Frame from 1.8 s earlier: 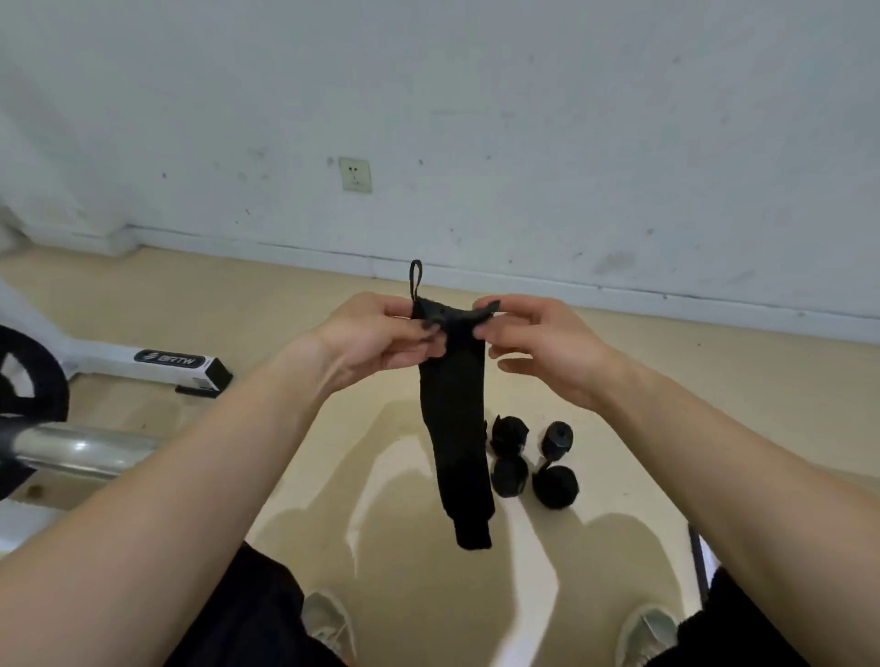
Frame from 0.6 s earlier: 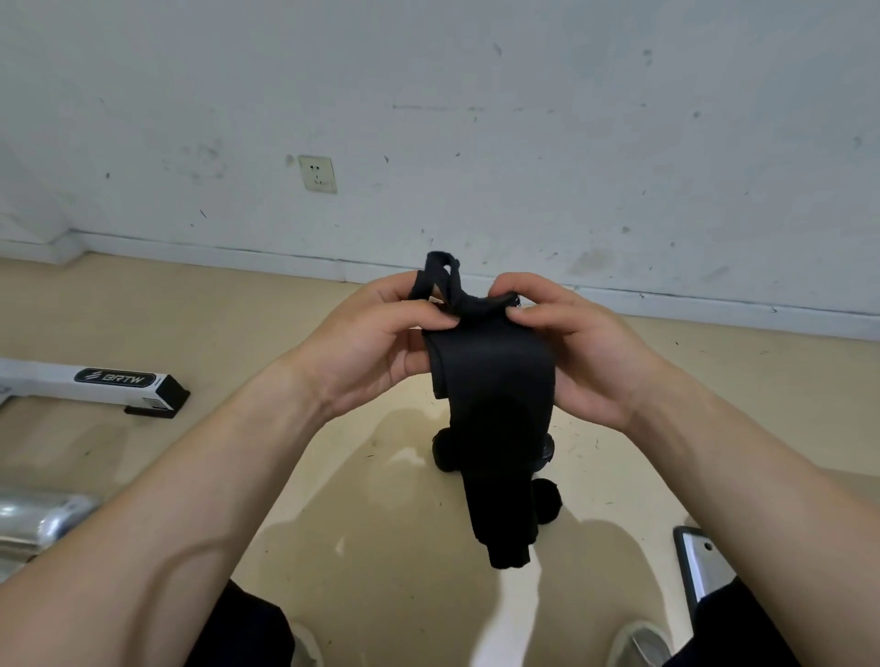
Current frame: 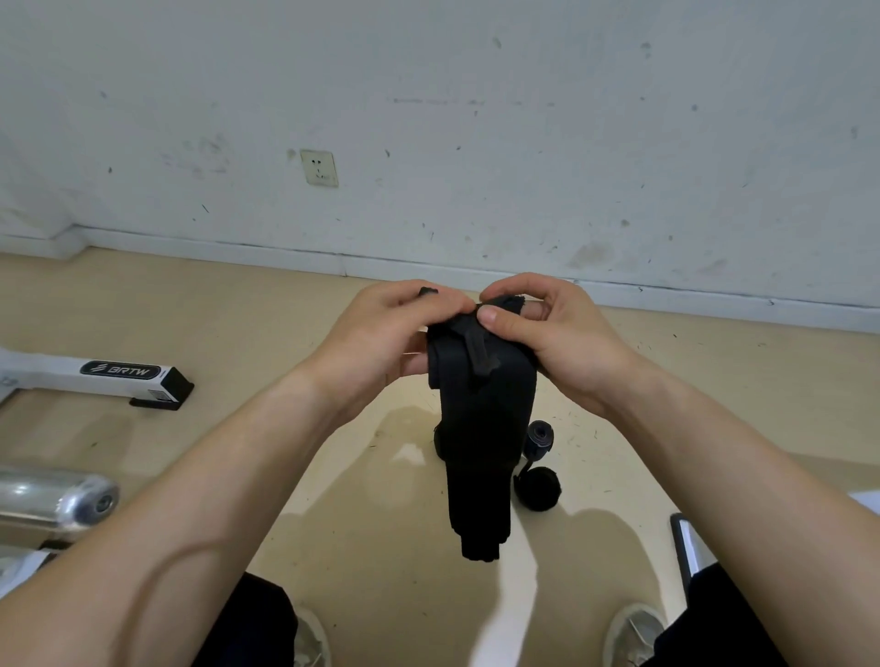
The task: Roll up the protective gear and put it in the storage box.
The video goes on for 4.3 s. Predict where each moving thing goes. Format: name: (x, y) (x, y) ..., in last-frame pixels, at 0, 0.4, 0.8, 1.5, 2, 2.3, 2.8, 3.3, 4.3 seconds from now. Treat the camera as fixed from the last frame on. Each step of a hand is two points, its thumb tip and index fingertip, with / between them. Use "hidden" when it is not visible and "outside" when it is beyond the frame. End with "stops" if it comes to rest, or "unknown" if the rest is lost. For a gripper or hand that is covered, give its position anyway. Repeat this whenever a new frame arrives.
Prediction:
black fabric support wrap: (483, 399) (477, 390) (482, 385) (471, 392) (472, 392) (479, 398) (458, 393) (476, 387) (478, 390)
left hand: (455, 307)/(469, 309) (436, 301)/(434, 301) (461, 306)/(448, 312) (464, 308)/(464, 293) (464, 303)/(457, 301) (468, 320)/(463, 307) (461, 330)/(459, 312) (467, 316)/(462, 306) (472, 326)/(473, 319)
right hand: (477, 315)/(479, 302) (485, 316)/(490, 303) (477, 318)/(490, 303) (487, 318)/(493, 301) (495, 291)/(495, 293) (485, 326)/(495, 316) (489, 317)/(484, 294) (493, 319)/(496, 299) (496, 327)/(499, 304)

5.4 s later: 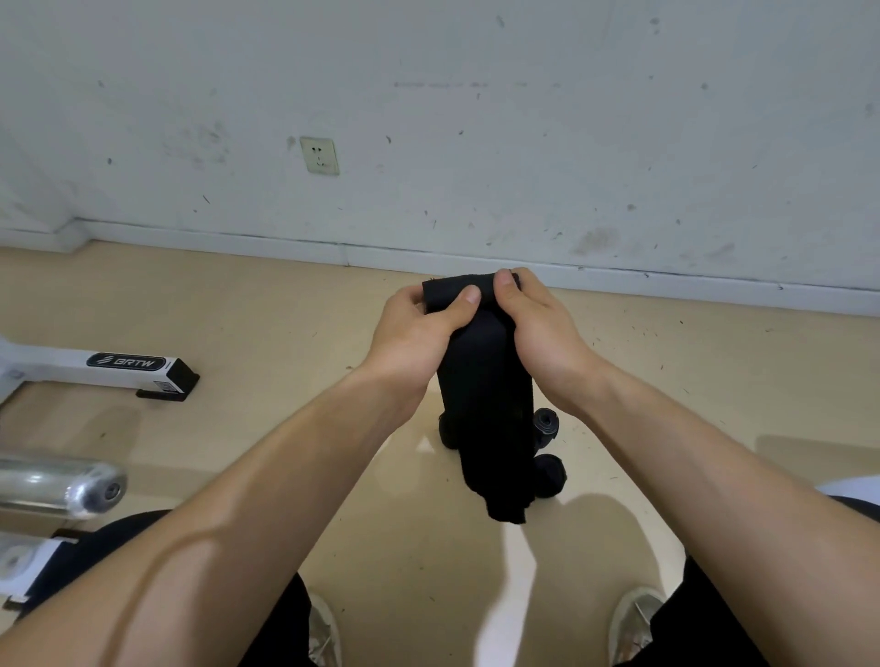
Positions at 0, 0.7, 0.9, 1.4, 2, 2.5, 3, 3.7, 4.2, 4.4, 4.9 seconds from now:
left hand: (474, 291)/(464, 290) (481, 298)/(468, 279) (480, 293)/(476, 288) (478, 287)/(469, 283) (481, 269)/(475, 301) (477, 293)/(467, 291) (466, 280)/(451, 285) (486, 272)/(476, 292) (477, 300)/(471, 289) (488, 274)/(475, 296) (481, 293)/(466, 281)
right hand: (499, 273)/(480, 295) (495, 271)/(483, 291) (494, 280)/(485, 292) (496, 265)/(479, 290) (485, 291)/(484, 289) (486, 280)/(474, 296) (501, 278)/(453, 299) (495, 289)/(484, 289) (487, 278)/(480, 291) (481, 289)/(479, 286) (495, 268)/(484, 287)

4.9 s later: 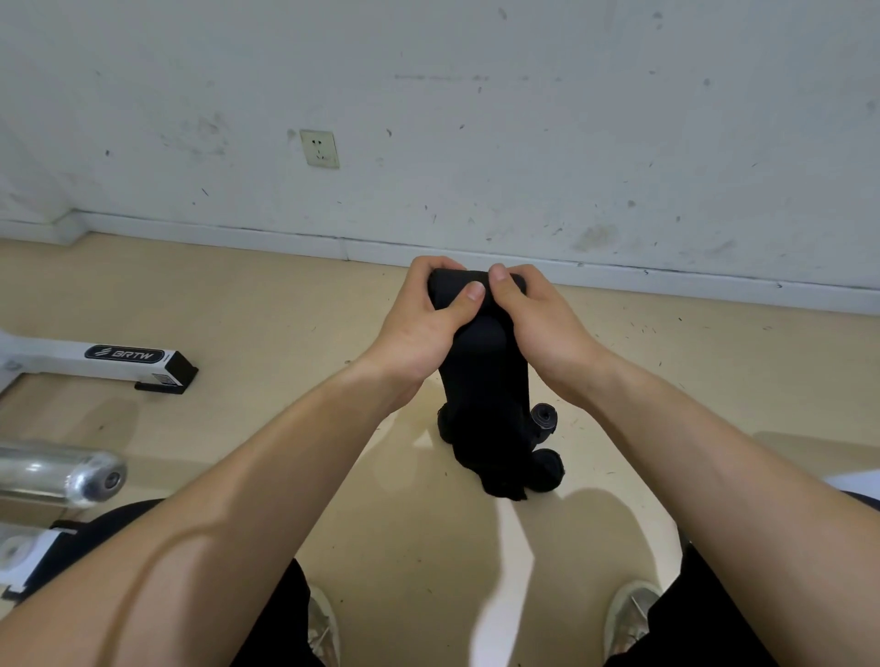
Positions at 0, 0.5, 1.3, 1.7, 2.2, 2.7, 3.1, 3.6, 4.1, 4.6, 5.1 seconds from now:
black fabric support wrap: (484, 366) (479, 358) (485, 362) (482, 361) (488, 371) (494, 360) (490, 365) (485, 357) (501, 343) (513, 344) (489, 358)
left hand: (482, 285)/(467, 273) (471, 268)/(479, 286) (474, 264)/(499, 295) (477, 283)/(471, 286) (489, 264)/(479, 291) (494, 234)/(484, 285) (469, 256)/(510, 291) (482, 273)/(486, 286) (464, 293)/(502, 304) (490, 307)/(499, 314) (468, 276)/(490, 298)
right hand: (497, 261)/(485, 280) (491, 273)/(484, 281) (500, 271)/(489, 279) (498, 255)/(483, 286) (493, 265)/(483, 287) (504, 257)/(485, 291) (490, 269)/(497, 275) (491, 262)/(486, 278) (534, 247)/(510, 273) (537, 244)/(516, 276) (499, 283)/(517, 266)

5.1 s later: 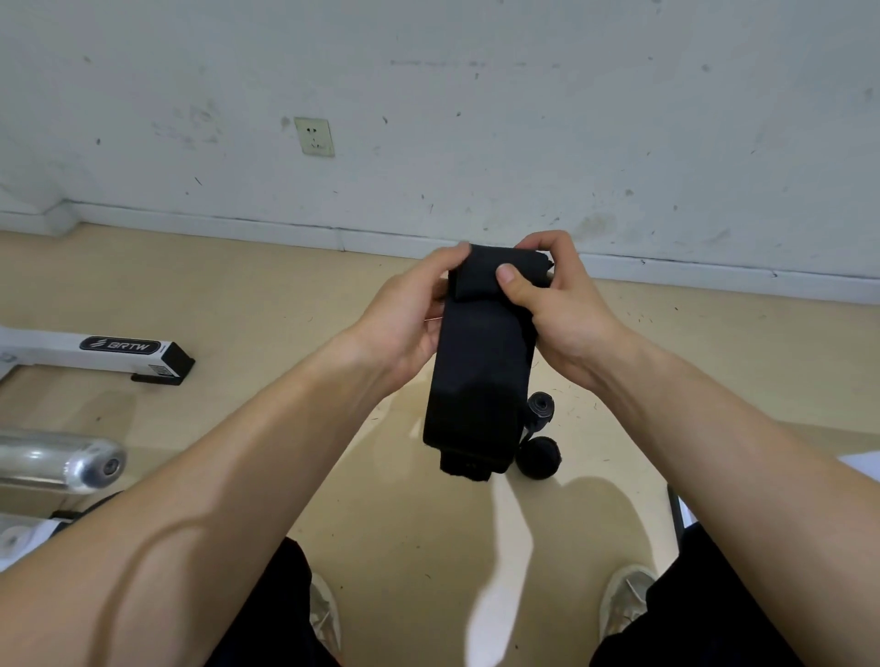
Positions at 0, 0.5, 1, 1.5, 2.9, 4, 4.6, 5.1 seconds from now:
black fabric support wrap: (487, 344) (473, 337) (481, 351) (455, 315) (453, 304) (488, 333) (486, 338) (477, 330)
left hand: (466, 261)/(488, 284) (465, 269)/(475, 290) (458, 286)/(480, 286) (415, 238)/(455, 255) (407, 215)/(409, 238) (488, 300)/(477, 256) (487, 316)/(485, 314) (481, 271)/(491, 293)
right hand: (497, 269)/(515, 251) (515, 228)/(480, 261) (485, 280)/(483, 257) (445, 308)/(465, 290) (469, 303)/(493, 283) (489, 248)/(461, 278) (489, 254)/(475, 288) (477, 280)/(489, 285)

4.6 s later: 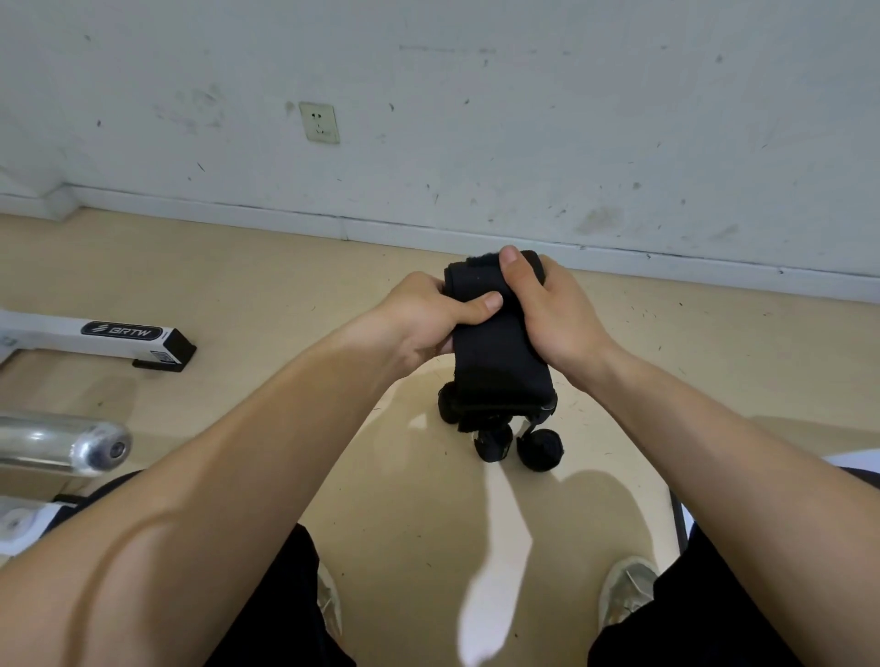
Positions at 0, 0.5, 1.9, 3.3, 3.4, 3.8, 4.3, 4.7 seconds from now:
black fabric support wrap: (496, 327) (488, 319) (478, 304) (475, 291) (483, 298) (499, 313) (497, 311) (489, 313)
left hand: (497, 304)/(496, 303) (494, 259)/(503, 281) (478, 256)/(481, 268) (472, 245)/(460, 226) (490, 264)/(475, 234) (499, 274)/(492, 267) (487, 268)/(504, 275) (488, 261)/(496, 266)
right hand: (502, 242)/(485, 277) (489, 268)/(500, 273) (493, 263)/(504, 243) (498, 249)/(503, 243) (520, 220)/(489, 248) (501, 240)/(488, 259) (495, 270)/(504, 262) (496, 248)/(488, 267)

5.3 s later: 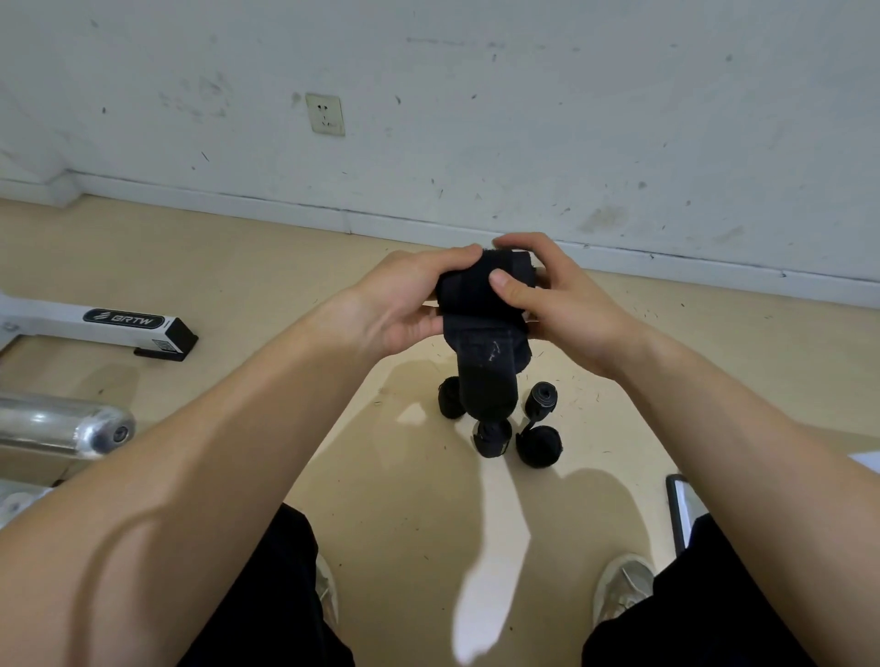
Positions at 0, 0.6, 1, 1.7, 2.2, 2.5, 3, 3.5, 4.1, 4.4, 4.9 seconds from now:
black fabric support wrap: (484, 303) (460, 281) (505, 294) (518, 301) (504, 296) (461, 269) (482, 298) (500, 298) (501, 318) (469, 373) (429, 409)
left hand: (481, 252)/(487, 266) (454, 250)/(455, 261) (500, 271)/(497, 267) (519, 278)/(506, 255) (493, 268)/(507, 262) (449, 254)/(460, 264) (452, 269)/(476, 285) (482, 279)/(505, 286) (513, 284)/(505, 318) (487, 363)/(458, 360) (437, 414)/(417, 394)
right hand: (490, 274)/(491, 245) (490, 314)/(491, 305) (515, 258)/(522, 258) (524, 260)/(533, 255) (563, 240)/(551, 231) (528, 343)/(490, 302) (495, 298)/(494, 292) (498, 273)/(495, 262) (519, 271)/(489, 295) (506, 353)/(510, 364) (466, 416)/(465, 373)

